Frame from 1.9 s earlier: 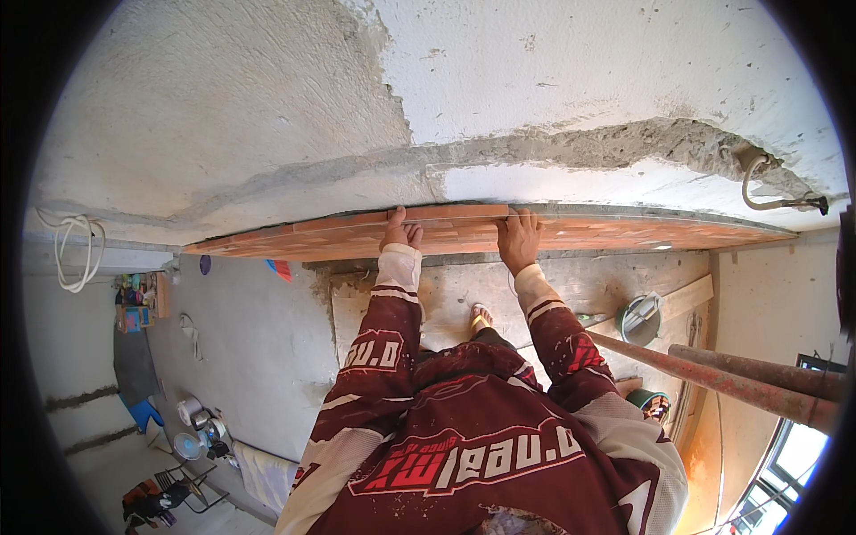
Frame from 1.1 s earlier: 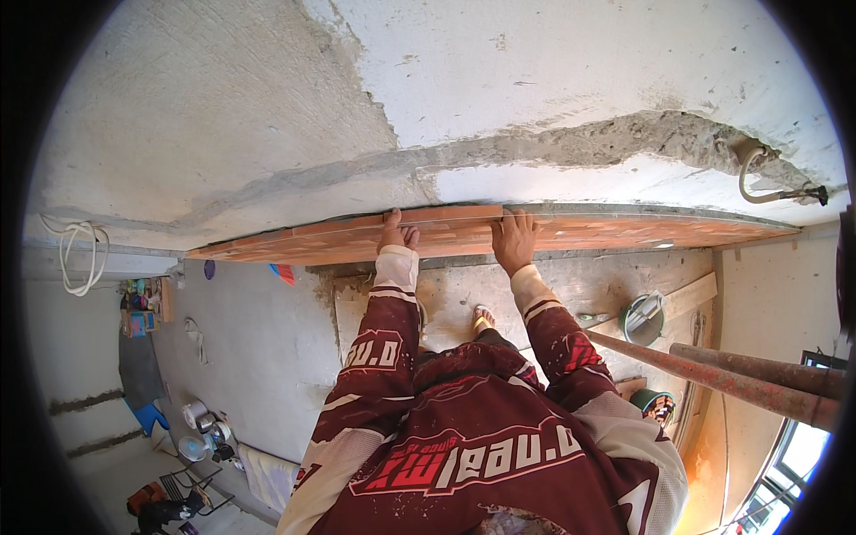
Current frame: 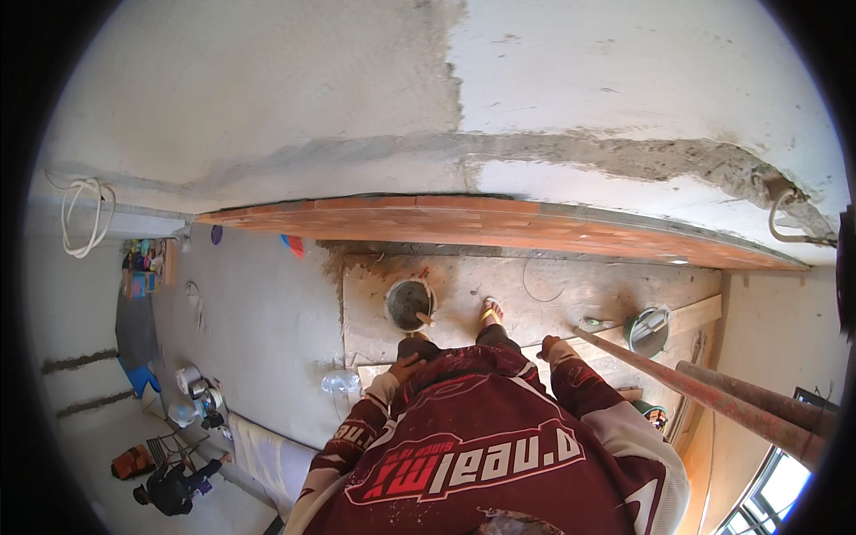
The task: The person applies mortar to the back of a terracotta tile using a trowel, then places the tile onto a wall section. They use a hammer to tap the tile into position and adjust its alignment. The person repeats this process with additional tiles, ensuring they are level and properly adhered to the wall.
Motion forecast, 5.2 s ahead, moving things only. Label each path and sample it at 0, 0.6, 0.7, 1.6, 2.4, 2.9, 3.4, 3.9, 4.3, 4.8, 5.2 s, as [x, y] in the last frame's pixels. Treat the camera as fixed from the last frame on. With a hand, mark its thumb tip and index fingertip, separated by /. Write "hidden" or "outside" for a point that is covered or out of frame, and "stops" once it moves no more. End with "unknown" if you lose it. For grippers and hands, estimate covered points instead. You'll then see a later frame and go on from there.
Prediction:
hammer with white handle: hidden hidden [504, 364] [504, 364] [461, 345] [502, 308] [511, 287] [482, 271] [483, 273] [553, 278] [557, 287]
left hand: [423, 361]/[421, 354] [356, 342]/[353, 347] [337, 337]/[335, 347] [338, 351]/[329, 323] [354, 330]/[354, 313] [401, 219]/[407, 206] [419, 197]/[425, 189] stops
right hand: [536, 355]/[545, 347] [473, 342]/[484, 337] [455, 369]/[466, 368] [467, 377]/[479, 374] [447, 361]/[458, 356] [502, 342]/[505, 335] [519, 327]/[520, 318] [488, 312]/[490, 304] [491, 314]/[491, 305] [547, 319]/[550, 312] [549, 328]/[552, 320]

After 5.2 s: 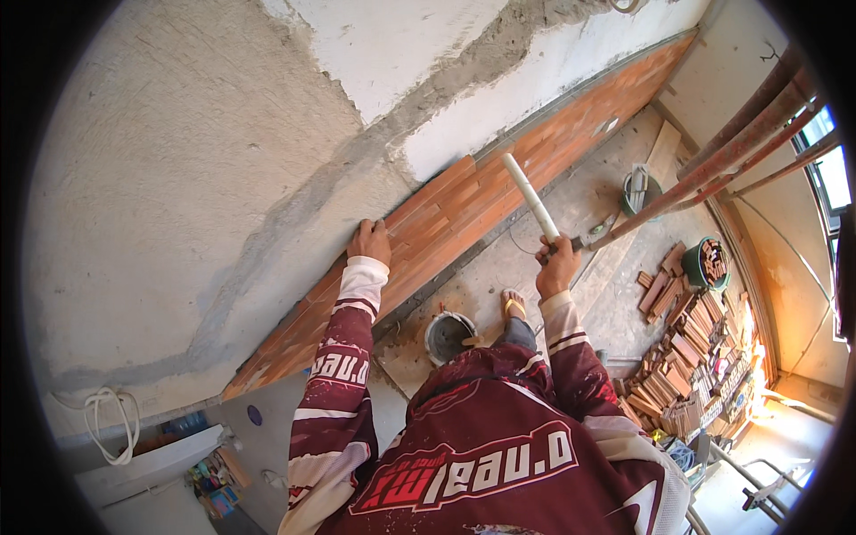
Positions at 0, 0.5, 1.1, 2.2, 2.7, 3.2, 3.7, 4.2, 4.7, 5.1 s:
hammer with white handle: [538, 209] [552, 242] [480, 286] [374, 266] [375, 260] [374, 258] [373, 259] [371, 261] [374, 265] [449, 302]
left hand: [382, 232]/[379, 223] [380, 236]/[379, 225] [466, 308]/[453, 265] [389, 252]/[379, 238] [386, 251]/[380, 235] [382, 252]/[379, 234] [381, 252]/[378, 233] [381, 254]/[378, 234] [385, 255]/[379, 238] [468, 297]/[466, 283]
right hand: [560, 239]/[557, 233] [549, 237]/[548, 237] [484, 279]/[483, 284] [475, 173]/[475, 172] [475, 173]/[476, 174] [475, 175]/[472, 172] [474, 174]/[473, 172] [475, 175]/[472, 171] [481, 171]/[479, 169] [486, 256]/[475, 260]

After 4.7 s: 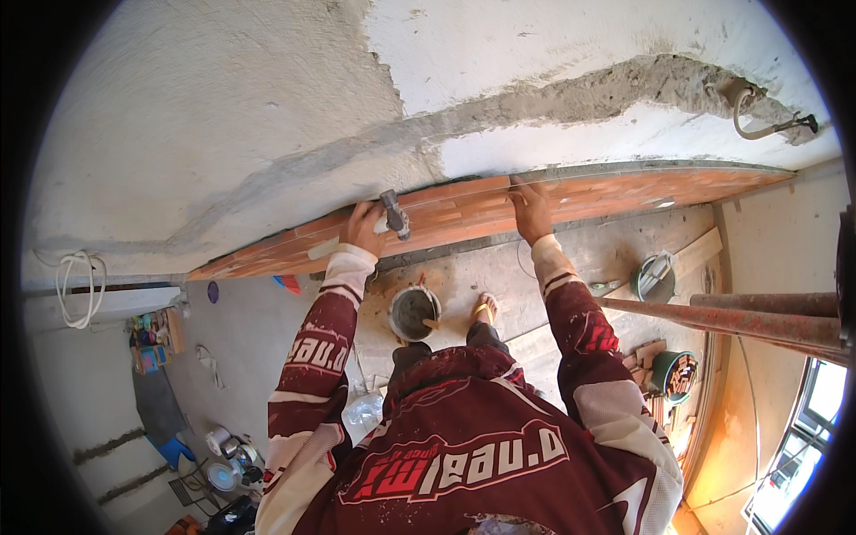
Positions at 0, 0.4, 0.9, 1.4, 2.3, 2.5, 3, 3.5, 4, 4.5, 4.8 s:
hammer with white handle: [368, 231] [419, 299] [527, 233] [477, 236] [477, 234] [477, 236] [538, 255] [536, 250] [536, 247] [538, 247] [550, 253]
left hand: [383, 226]/[384, 208] [439, 301]/[443, 287] [384, 203]/[383, 195] [385, 212]/[386, 200] [384, 208]/[386, 200] [385, 208]/[387, 198] [390, 209]/[389, 198] [394, 207]/[395, 197] stops
right hand: [513, 192]/[512, 188] [472, 279]/[462, 272] [514, 226]/[517, 226] [507, 191]/[506, 192] [504, 190]/[504, 193] [514, 199]/[514, 204] [567, 285]/[568, 284] [563, 284]/[564, 284] [564, 283]/[564, 284] [567, 282]/[568, 284] [574, 294]/[577, 295]

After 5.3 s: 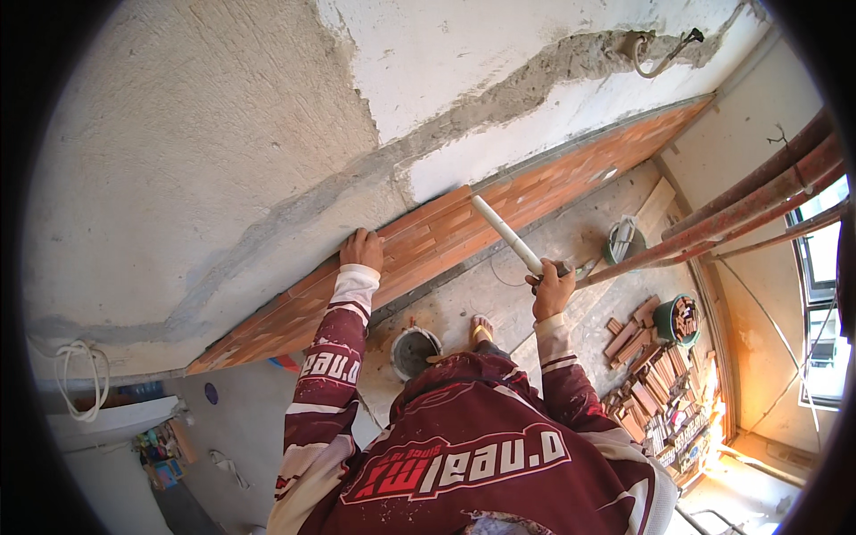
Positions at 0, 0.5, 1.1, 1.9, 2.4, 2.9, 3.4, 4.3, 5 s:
hammer with white handle: [516, 243] [514, 242] [515, 240] [509, 237] [512, 244] [469, 269] [493, 262] [511, 261] [409, 361]
left hand: [380, 239]/[373, 241] [376, 241]/[373, 238] [369, 245]/[370, 236] [371, 244]/[370, 238] [372, 243]/[371, 237] [372, 243]/[370, 236] [373, 243]/[372, 236] [378, 246]/[374, 238] [416, 381]/[403, 387]
right hand: [547, 261]/[551, 264] [544, 258]/[548, 261] [547, 257]/[550, 260] [532, 263]/[529, 267] [537, 267]/[538, 271] [500, 282]/[502, 285] [520, 282]/[522, 284] [541, 279]/[544, 280] [475, 203]/[473, 199]

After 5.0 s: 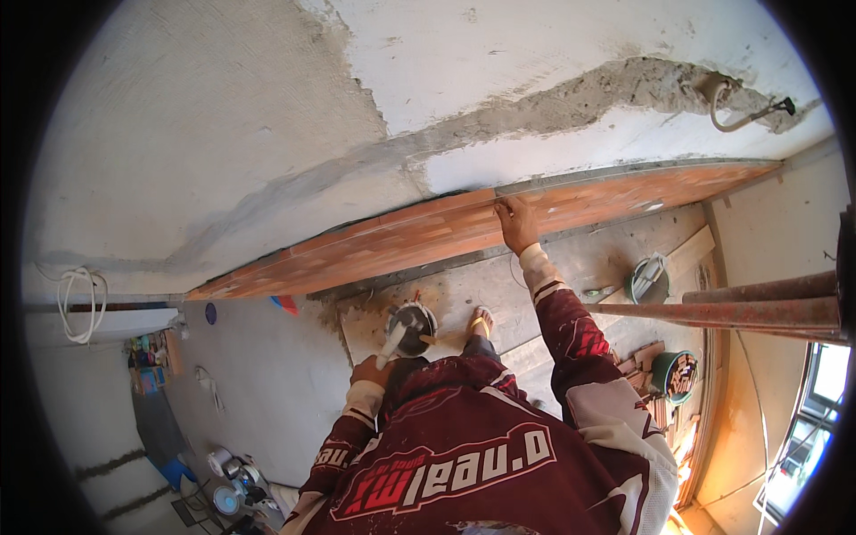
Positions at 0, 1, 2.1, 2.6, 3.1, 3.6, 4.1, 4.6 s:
hammer with white handle: [393, 342] [380, 391] [389, 375] [427, 363] [413, 378] [383, 396] [403, 394] [393, 373]
left hand: [394, 363]/[381, 365] [384, 412]/[374, 414] [392, 396]/[382, 398] [416, 386]/[406, 382] [413, 399]/[407, 394] [399, 407]/[397, 416] [418, 404]/[416, 416] [411, 384]/[410, 394]
right hand: [499, 206]/[499, 200] [514, 198]/[509, 198] [508, 333]/[514, 328] [437, 326]/[434, 335] [463, 309]/[465, 306] [521, 186]/[522, 196] [499, 206]/[501, 198] [496, 207]/[495, 199]

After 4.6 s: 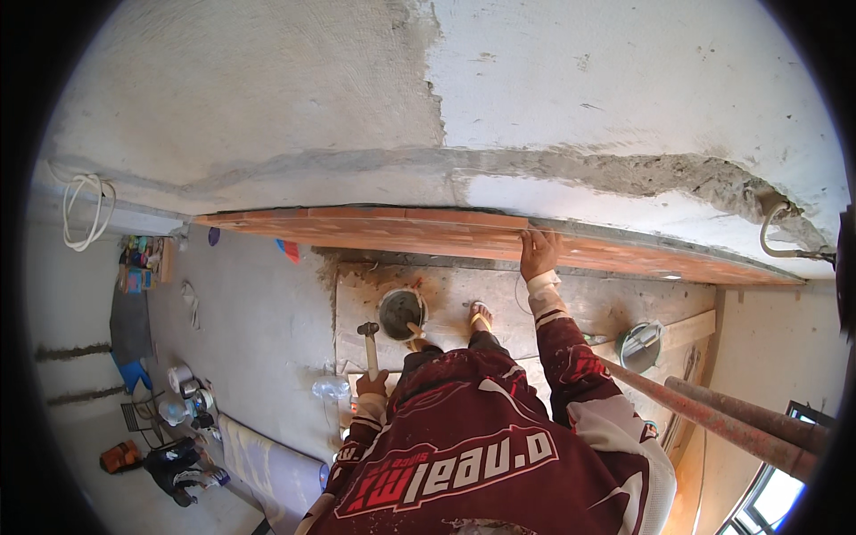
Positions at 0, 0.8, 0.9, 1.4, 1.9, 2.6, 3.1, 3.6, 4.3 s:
hammer with white handle: [372, 354] [377, 369] [377, 370] [377, 372] [377, 371] [381, 362] [382, 354] [393, 347] [492, 322]
left hand: [385, 370]/[382, 379] [390, 386]/[383, 394] [389, 386]/[380, 393] [390, 389]/[381, 397] [389, 389]/[380, 396] [391, 381]/[381, 385] [389, 373]/[378, 377] [395, 366]/[385, 369] [472, 331]/[468, 319]
right hand: [524, 234]/[525, 225] [525, 231]/[527, 228] [525, 231]/[527, 228] [524, 232]/[526, 229] [524, 233]/[526, 229] [524, 229]/[524, 231] [524, 231]/[525, 232] [521, 235]/[523, 223] [519, 311]/[520, 300]

